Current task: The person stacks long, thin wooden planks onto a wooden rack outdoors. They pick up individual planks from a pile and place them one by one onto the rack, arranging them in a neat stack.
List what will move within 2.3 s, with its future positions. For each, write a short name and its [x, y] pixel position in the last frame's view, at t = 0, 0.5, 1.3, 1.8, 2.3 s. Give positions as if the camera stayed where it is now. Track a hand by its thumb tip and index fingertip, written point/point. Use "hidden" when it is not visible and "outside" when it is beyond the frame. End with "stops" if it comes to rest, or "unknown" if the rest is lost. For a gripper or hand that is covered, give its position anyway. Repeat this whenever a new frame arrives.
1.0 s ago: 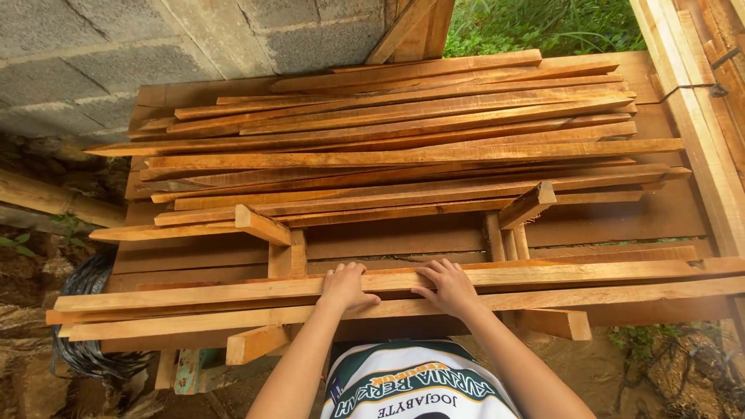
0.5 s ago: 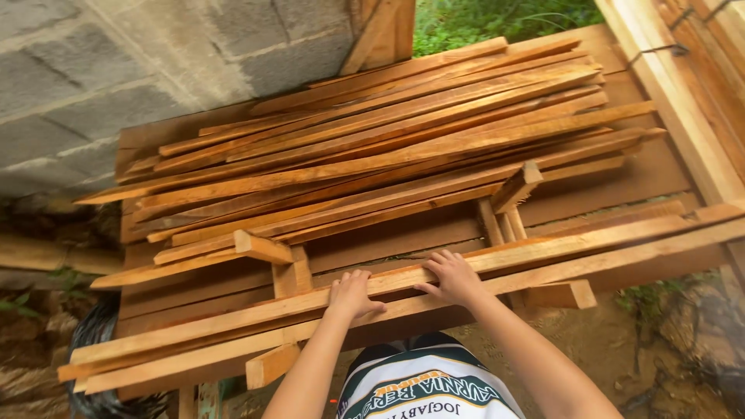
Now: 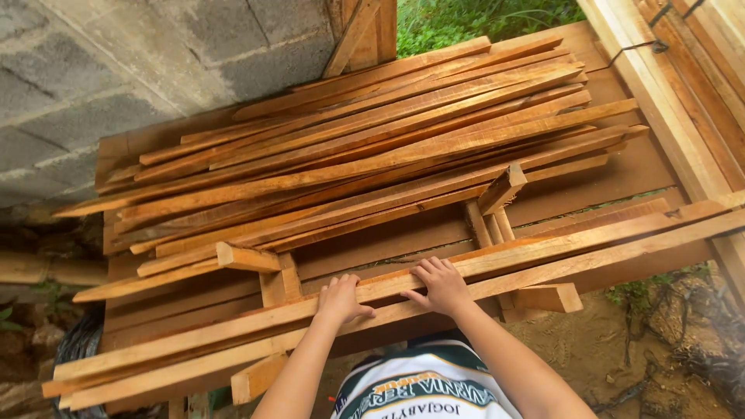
long pale wooden plank: [390, 284] [397, 290] [384, 295] stops
right hand: [404, 292]/[413, 273] [410, 295]/[416, 278] [396, 300]/[398, 285] [393, 297]/[395, 284] [381, 279]/[401, 274]

